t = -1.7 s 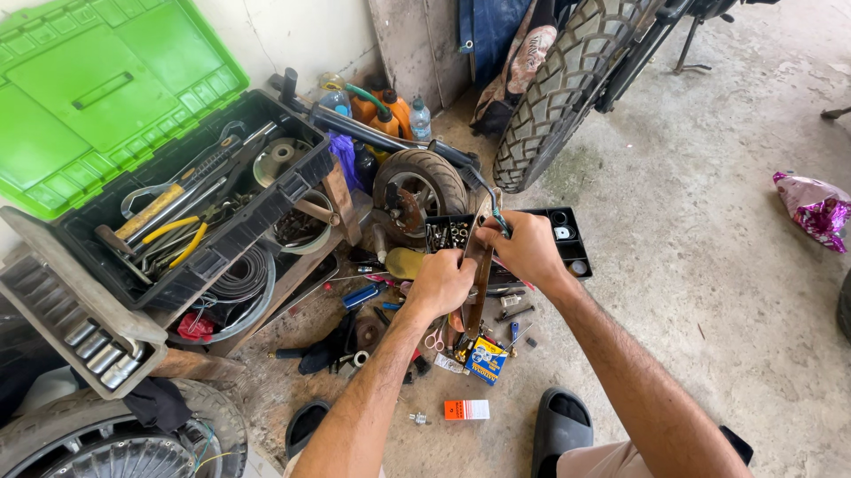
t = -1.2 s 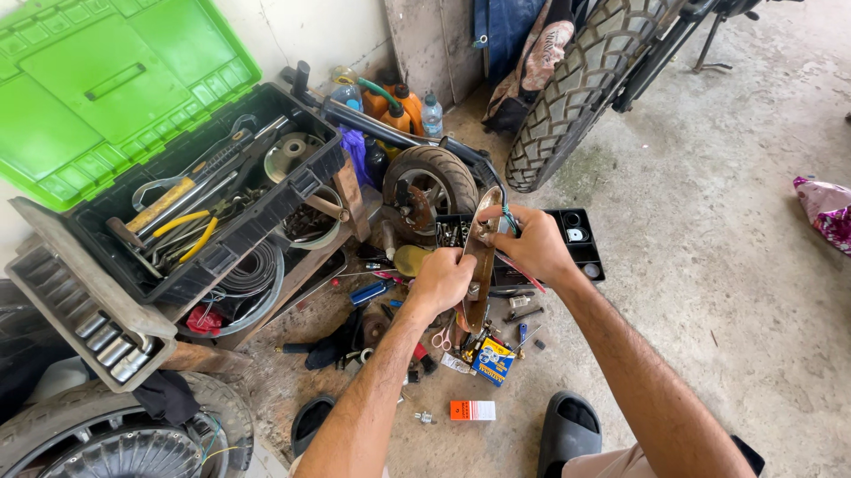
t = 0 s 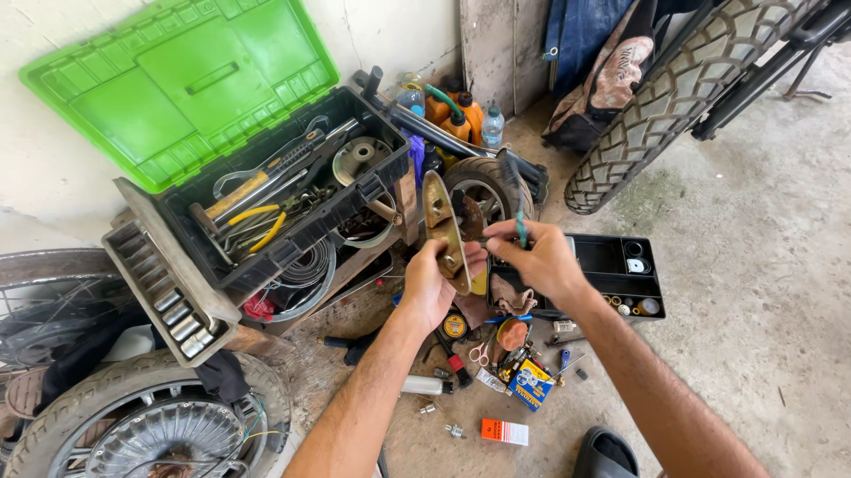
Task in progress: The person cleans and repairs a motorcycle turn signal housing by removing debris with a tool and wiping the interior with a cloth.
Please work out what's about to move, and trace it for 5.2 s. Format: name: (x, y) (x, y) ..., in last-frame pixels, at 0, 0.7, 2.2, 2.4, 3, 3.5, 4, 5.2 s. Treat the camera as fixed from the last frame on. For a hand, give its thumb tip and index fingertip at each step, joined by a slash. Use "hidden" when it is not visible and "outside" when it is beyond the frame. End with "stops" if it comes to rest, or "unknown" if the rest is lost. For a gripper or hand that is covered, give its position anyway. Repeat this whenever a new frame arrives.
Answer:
long rusty metal housing: (444, 234) (453, 241) (463, 273) (458, 279) (425, 294) (421, 295) (425, 306) (420, 295)
dark scraping tool with teal handle: (519, 216) (504, 238) (577, 258) (529, 273) (514, 259) (523, 255) (512, 261) (539, 243)
left hand: (442, 240)/(466, 241) (452, 248)/(473, 251) (449, 287)/(446, 292) (441, 299)/(441, 300) (410, 318)/(408, 315) (402, 312)/(401, 312) (404, 318)/(415, 307) (402, 303)/(404, 306)
right hand: (493, 245)/(490, 238) (492, 261)/(493, 248) (565, 263)/(560, 247) (533, 285)/(523, 268) (521, 263)/(511, 252) (526, 260)/(521, 248) (519, 266)/(514, 253) (545, 250)/(543, 237)

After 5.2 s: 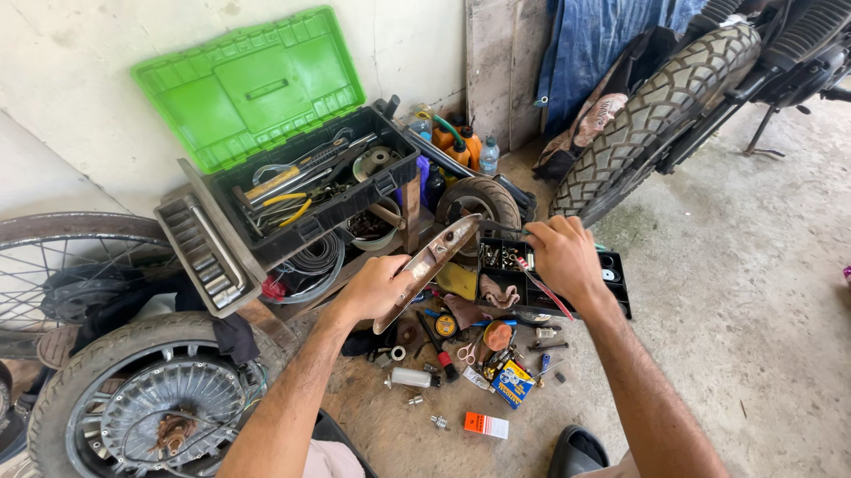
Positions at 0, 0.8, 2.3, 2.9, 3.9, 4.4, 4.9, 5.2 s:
long rusty metal housing: (425, 268) (428, 256) (288, 271) (324, 288) (382, 307) (382, 310) (381, 315) (379, 318)
dark scraping tool with teal handle: (525, 232) (462, 266) (412, 318) (392, 323) (406, 310) (414, 312) (420, 310) (403, 317)
left hand: (410, 272)/(412, 278) (407, 253)/(420, 251) (300, 305)/(288, 284) (331, 321)/(322, 303) (363, 320)/(385, 306) (366, 325)/(380, 312) (366, 326)/(374, 311) (371, 332)/(380, 321)
right hand: (530, 237)/(529, 229) (468, 274)/(467, 267) (424, 329)/(422, 325) (403, 326)/(412, 320) (413, 314)/(415, 306) (421, 320)/(424, 311) (418, 319)/(422, 311) (400, 331)/(404, 330)

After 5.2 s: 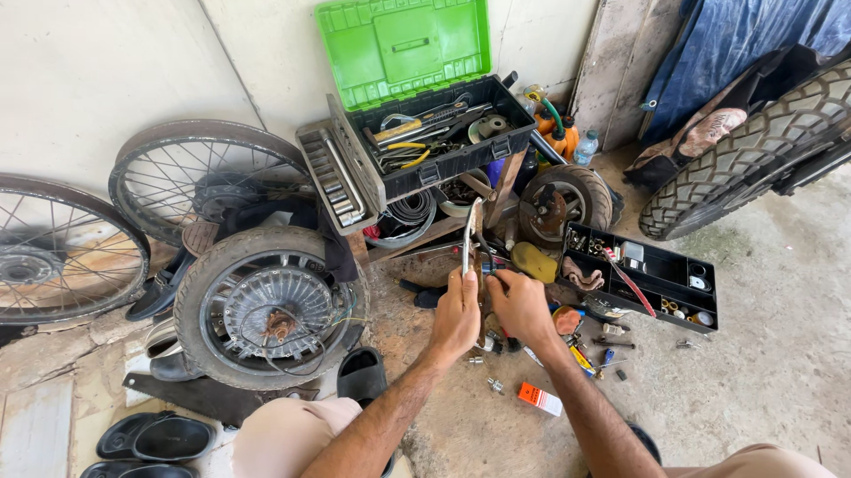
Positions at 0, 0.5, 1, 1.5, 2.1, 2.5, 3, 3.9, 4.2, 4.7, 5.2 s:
long rusty metal housing: (473, 266) (467, 272) (471, 279) (465, 274) (452, 261) (472, 273) (480, 280) (480, 279) (478, 280) (479, 271) (475, 271)
dark scraping tool with teal handle: (495, 270) (492, 290) (504, 285) (496, 284) (515, 272) (518, 260) (536, 260) (530, 256) (541, 248) (513, 267) (525, 260)
left hand: (468, 274)/(471, 271) (456, 274)/(466, 279) (454, 273)/(460, 276) (454, 274)/(460, 280) (446, 272)/(442, 266) (455, 273)/(464, 267) (462, 279)/(469, 276) (462, 279)/(468, 277) (463, 277)/(468, 274) (464, 274)/(468, 268) (461, 271)/(461, 264)
right hand: (491, 280)/(492, 282) (491, 295)/(493, 289) (507, 292)/(511, 293) (499, 290)/(503, 290) (523, 284)/(528, 286) (521, 266)/(517, 255) (542, 263)/(538, 259) (533, 262)/(530, 253) (542, 255)/(543, 246) (512, 269)/(513, 266) (529, 267)/(531, 264)

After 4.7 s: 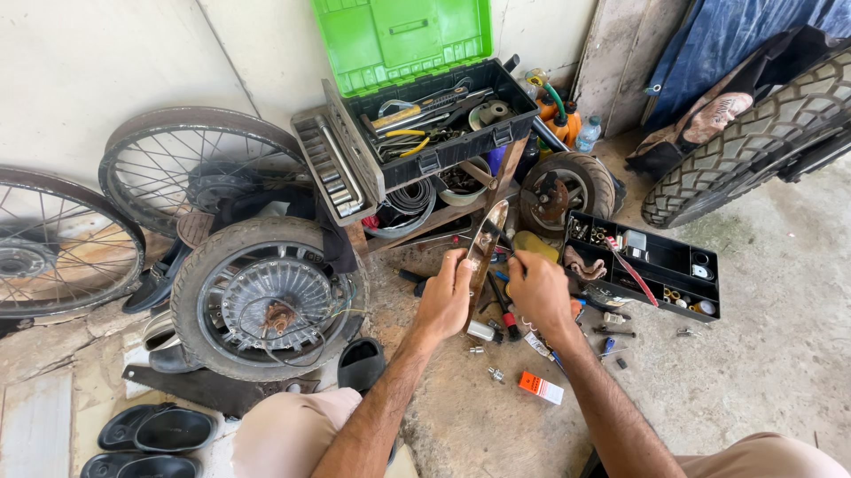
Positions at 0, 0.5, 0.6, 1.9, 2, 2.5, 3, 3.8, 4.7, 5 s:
long rusty metal housing: (480, 260) (476, 261) (475, 258) (474, 255) (467, 248) (465, 237) (461, 222) (436, 213) (468, 220) (495, 221)
dark scraping tool with teal handle: (515, 256) (527, 249) (524, 248) (507, 272) (508, 279) (512, 288) (493, 292) (511, 288) (537, 263) (521, 275)
left hand: (465, 264)/(468, 257) (462, 261)/(462, 254) (458, 259)/(461, 253) (463, 256)/(460, 249) (456, 254)/(457, 246) (452, 246)/(455, 236) (441, 242)/(447, 228) (424, 235)/(424, 210) (444, 234)/(456, 214) (460, 242)/(480, 226)
right hand: (513, 258)/(514, 255) (530, 256)/(533, 253) (527, 257)/(530, 254) (513, 280)/(516, 285) (514, 285)/(511, 281) (518, 296)/(513, 293) (498, 296)/(499, 287) (521, 299)/(520, 292) (538, 270)/(540, 258) (519, 280)/(518, 274)

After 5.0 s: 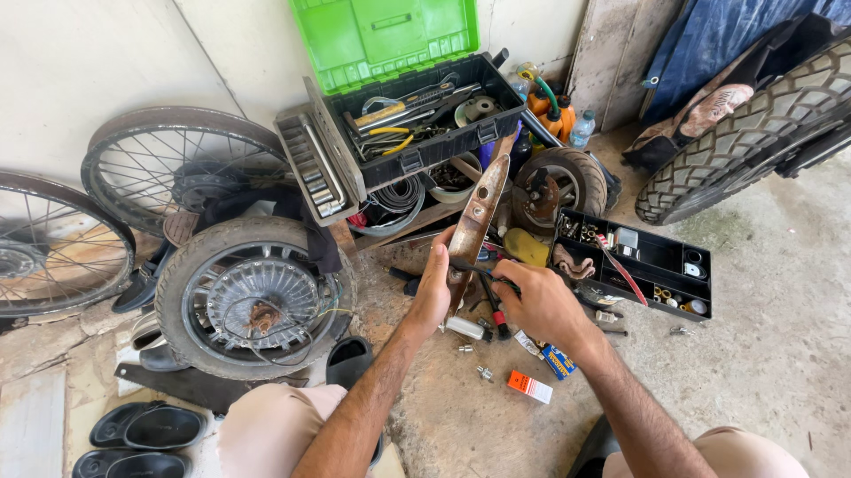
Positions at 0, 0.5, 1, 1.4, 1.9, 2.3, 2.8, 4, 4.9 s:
long rusty metal housing: (475, 223) (481, 235) (484, 244) (480, 249) (471, 239) (476, 246) (485, 243) (408, 202) (412, 200)
dark scraping tool with teal handle: (499, 279) (505, 280) (529, 261) (513, 263) (504, 278) (497, 280) (505, 282) (490, 277) (494, 277)
left hand: (437, 245)/(460, 228) (452, 251)/(469, 232) (458, 260)/(470, 242) (457, 252)/(475, 239) (438, 250)/(460, 236) (435, 246)/(471, 237) (444, 246)/(474, 236) (410, 235)/(400, 214) (414, 235)/(401, 212)
right hand: (496, 284)/(495, 278) (505, 287)/(504, 278) (533, 260)/(536, 256) (523, 265)/(527, 264) (509, 285)/(510, 282) (499, 287)/(497, 287) (508, 287)/(508, 286) (497, 282)/(503, 285) (501, 285)/(510, 288)

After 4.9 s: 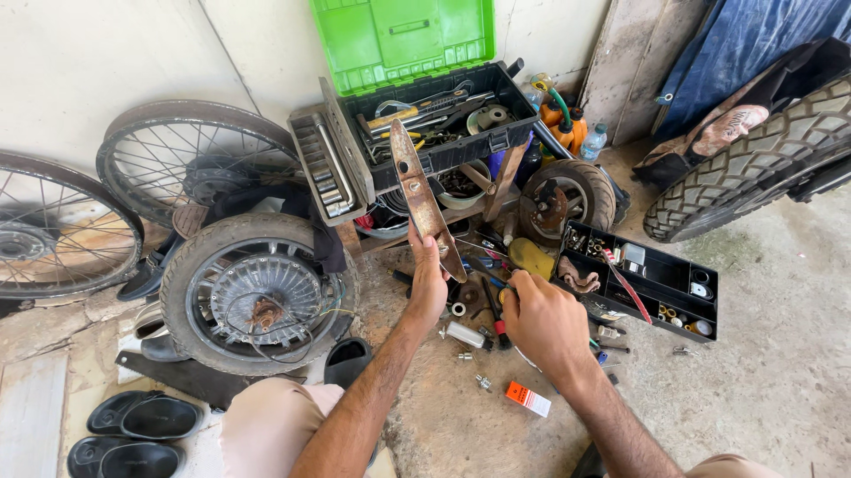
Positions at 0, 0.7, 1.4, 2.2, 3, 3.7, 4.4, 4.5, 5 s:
long rusty metal housing: (423, 202) (430, 197) (487, 221) (500, 252) (494, 259) (486, 265) (481, 248) (485, 244) (527, 268)
dark scraping tool with teal handle: (503, 283) (493, 290) (505, 283) (540, 272) (555, 262) (565, 255) (596, 234) (585, 232) (563, 275)
left hand: (423, 237)/(411, 214) (430, 236)/(419, 210) (447, 247)/(473, 228) (470, 260)/(478, 252) (462, 257)/(471, 268) (456, 258)/(460, 258) (448, 251)/(464, 261) (449, 250)/(470, 262) (495, 273)/(520, 281)
right hand: (509, 291)/(518, 294) (490, 295)/(497, 288) (503, 288)/(505, 285) (546, 278)/(545, 269) (553, 266)/(551, 261) (571, 259)/(569, 252) (597, 236)/(601, 232) (581, 237)/(589, 226) (539, 247)/(535, 265)

